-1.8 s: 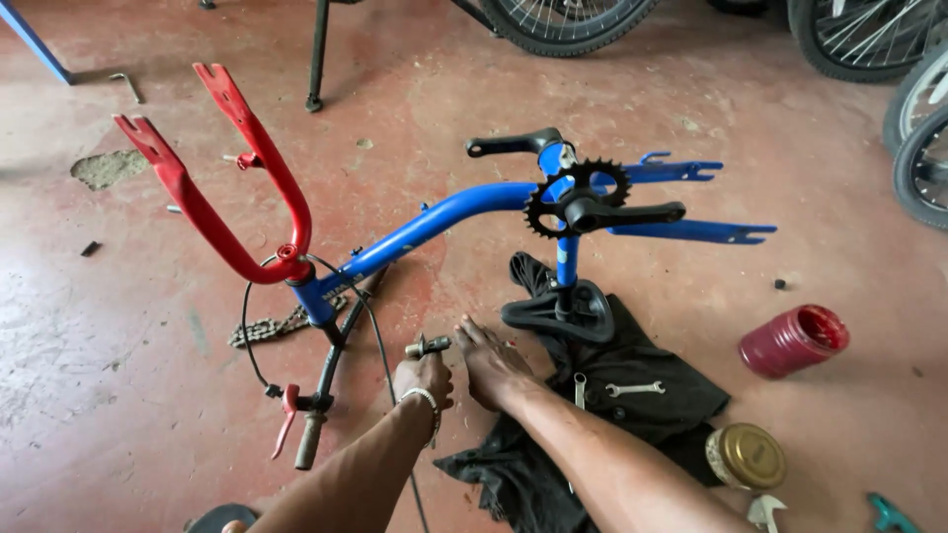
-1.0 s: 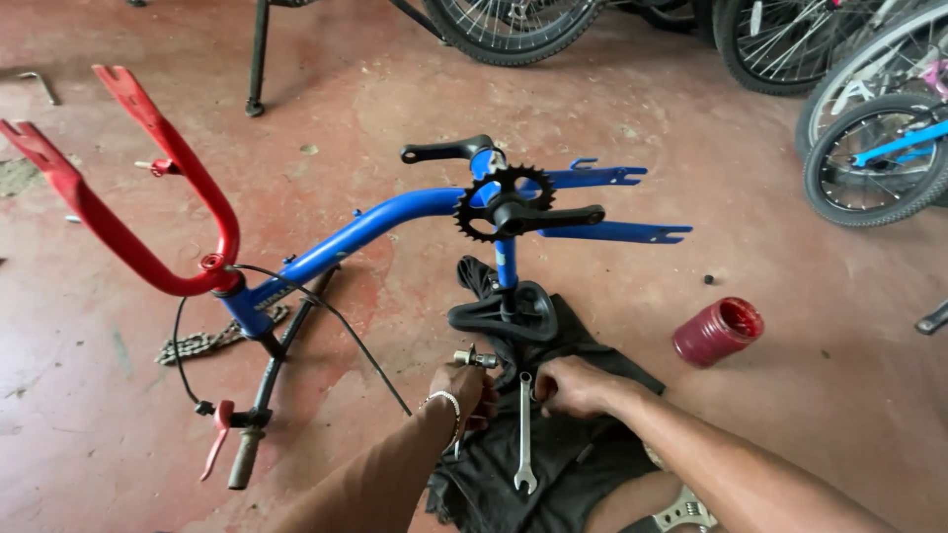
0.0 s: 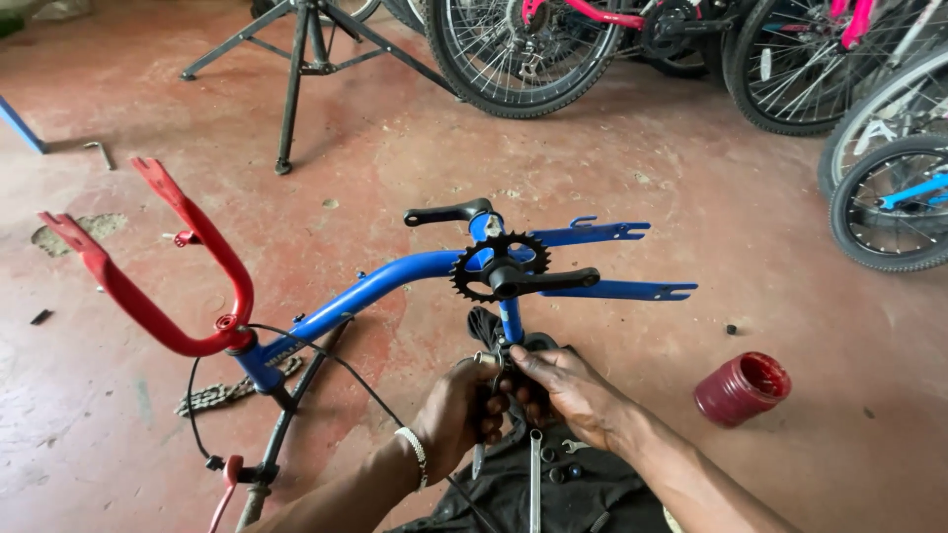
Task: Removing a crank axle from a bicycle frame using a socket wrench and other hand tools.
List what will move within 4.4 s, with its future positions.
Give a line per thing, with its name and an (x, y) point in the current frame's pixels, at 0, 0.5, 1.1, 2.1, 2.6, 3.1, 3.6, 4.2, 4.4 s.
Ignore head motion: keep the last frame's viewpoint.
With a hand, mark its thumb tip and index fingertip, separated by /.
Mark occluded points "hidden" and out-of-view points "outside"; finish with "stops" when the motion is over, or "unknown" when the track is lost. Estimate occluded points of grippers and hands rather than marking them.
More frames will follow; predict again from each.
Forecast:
metal crank puller with flat handle: (499, 364) (526, 360) hidden (591, 329) (599, 401) (536, 519) (492, 347) (548, 458) (520, 418)
left hand: (483, 357)/(501, 390) (506, 326)/(515, 325) unknown
right hand: (516, 353)/(515, 384) (557, 366)/(563, 353) outside (651, 384)/(601, 425) (639, 354)/(609, 435) (613, 460)/(607, 521) (622, 270)/(623, 319) (596, 330)/(570, 442) (550, 320)/(562, 411)

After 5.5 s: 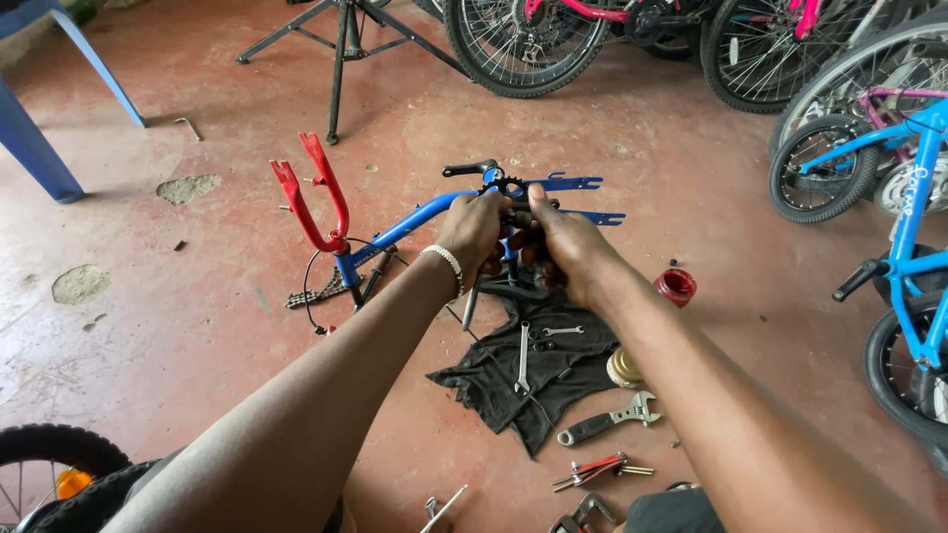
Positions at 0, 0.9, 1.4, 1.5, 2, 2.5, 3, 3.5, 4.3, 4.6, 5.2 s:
left hand: (503, 204)/(508, 218) (509, 221)/(510, 234) (502, 212)/(505, 234) (501, 207)/(506, 236) (483, 200)/(504, 224) (487, 196)/(506, 219) (477, 206)/(507, 222) (476, 209)/(508, 224) (472, 211)/(504, 227) stops
right hand: (526, 189)/(520, 238) (510, 223)/(525, 231) (501, 236)/(520, 237) (510, 222)/(521, 243) (519, 224)/(529, 231) (528, 213)/(536, 233) (523, 231)/(533, 220) (523, 226)/(533, 223) (517, 224)/(530, 227) (528, 215)/(531, 235) (519, 230)/(531, 234)

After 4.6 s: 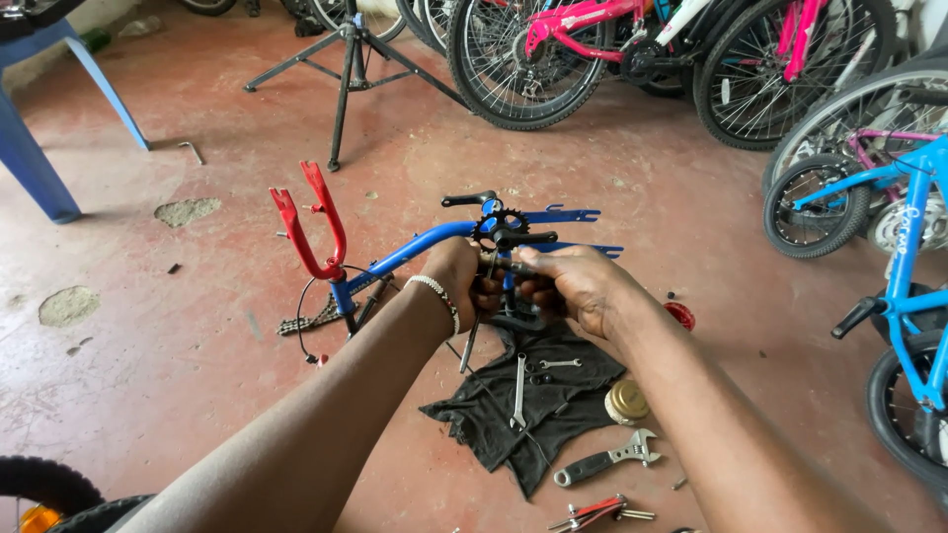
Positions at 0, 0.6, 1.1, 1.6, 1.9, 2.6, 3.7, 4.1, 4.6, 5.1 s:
metal crank puller with flat handle: (496, 262) (495, 264) (492, 265) (498, 264) (498, 268) (499, 270) (498, 282) (501, 263) stops
left hand: (465, 244)/(498, 263) (462, 247)/(500, 266) (460, 248)/(496, 267) (461, 250)/(496, 266) (462, 252)/(498, 265) (465, 250)/(498, 261) (491, 290)/(487, 271) (495, 275)/(497, 259) (472, 222)/(484, 230) (491, 198)/(484, 210)
right hand: (521, 247)/(524, 267) (513, 262)/(524, 266) (507, 258)/(519, 268) (517, 252)/(525, 265) (516, 261)/(523, 281) (523, 256)/(522, 283) (524, 287)/(532, 292) (523, 264)/(541, 269) stops

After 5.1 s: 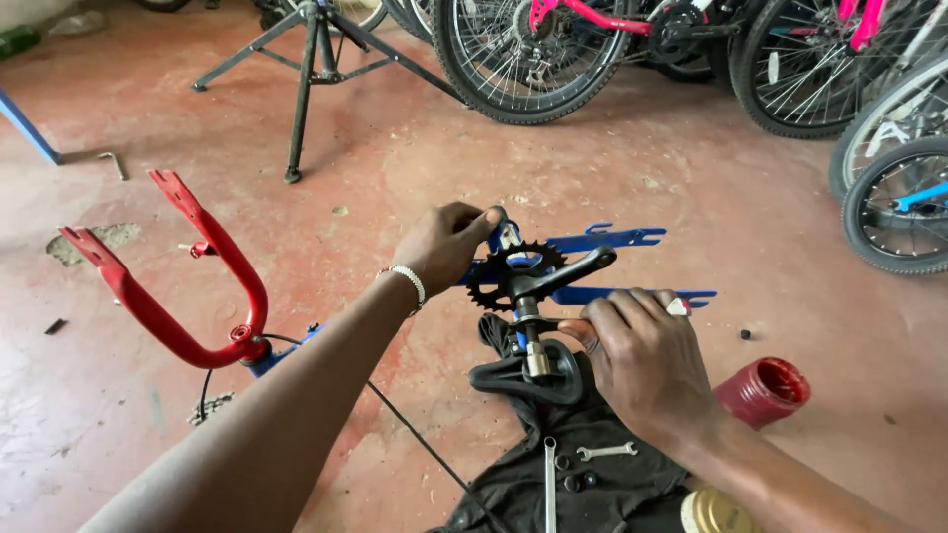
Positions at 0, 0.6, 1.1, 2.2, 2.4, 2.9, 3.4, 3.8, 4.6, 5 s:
black crankset with chainring: (517, 277) (520, 280) (524, 278) (519, 284) (520, 290) (523, 288) (529, 288) (529, 291) (526, 286) (535, 291)
left hand: (494, 213)/(482, 232) (501, 220)/(482, 229) (503, 219)/(484, 235) (514, 219)/(487, 252) (518, 222)/(483, 266) (507, 239)/(499, 244) (493, 218)/(495, 217) (490, 227)/(528, 204) (483, 193)/(502, 170) (537, 261)/(546, 249)
right hand: (568, 322)/(590, 326) (561, 336)/(565, 343) (540, 360)/(511, 379) (518, 342)/(464, 346) (513, 341)/(483, 334) (515, 342)/(536, 339) (519, 347)/(532, 340) (524, 350)/(530, 342) (524, 349)/(493, 354) (529, 349)/(497, 354)

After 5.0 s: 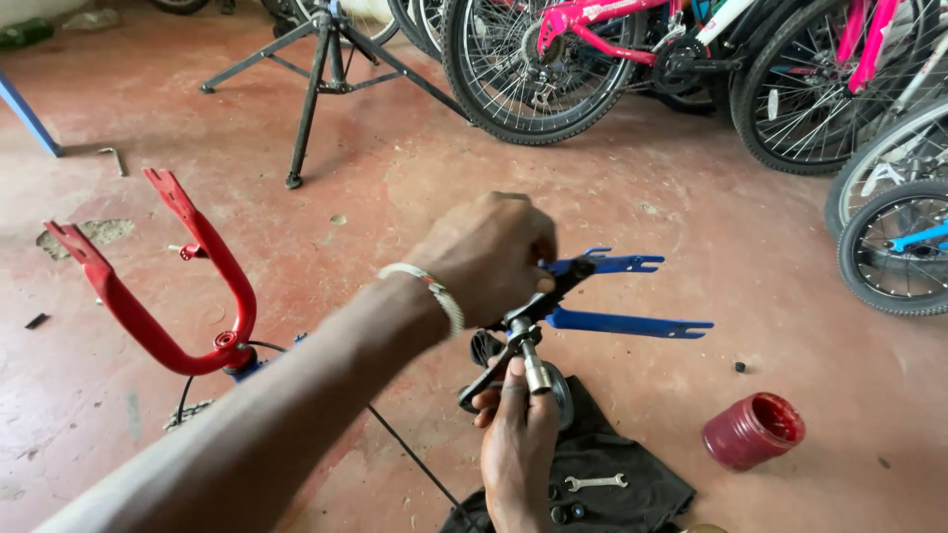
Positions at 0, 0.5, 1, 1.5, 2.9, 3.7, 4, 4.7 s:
metal crank puller with flat handle: (523, 342) (523, 341) (524, 345) (526, 350) (515, 338) (503, 357) (489, 357) (501, 363)
black crankset with chainring: (530, 301) (522, 295) (513, 298) (510, 297) (513, 295) (506, 311) (482, 314) (493, 319)
left hand: (534, 271)/(543, 259) (475, 342)/(480, 344) (514, 179)/(495, 179) (387, 199)/(401, 240) (495, 267)/(491, 277) (441, 357)/(455, 369) (436, 329)/(452, 375) (426, 346)/(448, 370)
right hand: (521, 360)/(488, 363) (515, 367)/(488, 369) (512, 370)/(501, 370) (520, 381)/(531, 372) (472, 377)/(469, 391) (410, 385)/(415, 368) (515, 382)/(497, 333) (457, 417)/(449, 402)

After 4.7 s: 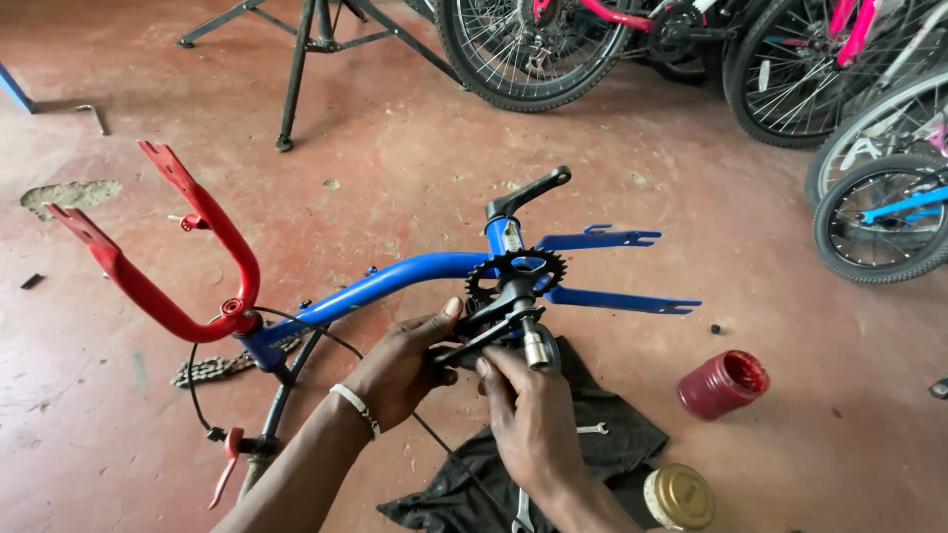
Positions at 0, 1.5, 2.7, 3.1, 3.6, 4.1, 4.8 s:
metal crank puller with flat handle: (524, 323) (507, 273) (535, 313) (530, 311) (532, 328) (537, 323) (552, 323)
black crankset with chainring: (515, 281) (490, 270) (517, 267) (516, 263) (520, 275) (529, 278) (536, 276)
left hand: (451, 306)/(470, 330) (464, 260)/(451, 299) (501, 322)/(484, 292) (506, 310)/(483, 298) (520, 326)/(489, 325) (502, 322)/(488, 302) (510, 317)/(481, 247)
right hand: (483, 373)/(474, 359) (491, 270)/(498, 273) (576, 289)/(578, 288) (564, 274)/(580, 276) (573, 282)/(576, 290) (563, 292)/(585, 293) (589, 305)/(598, 313)

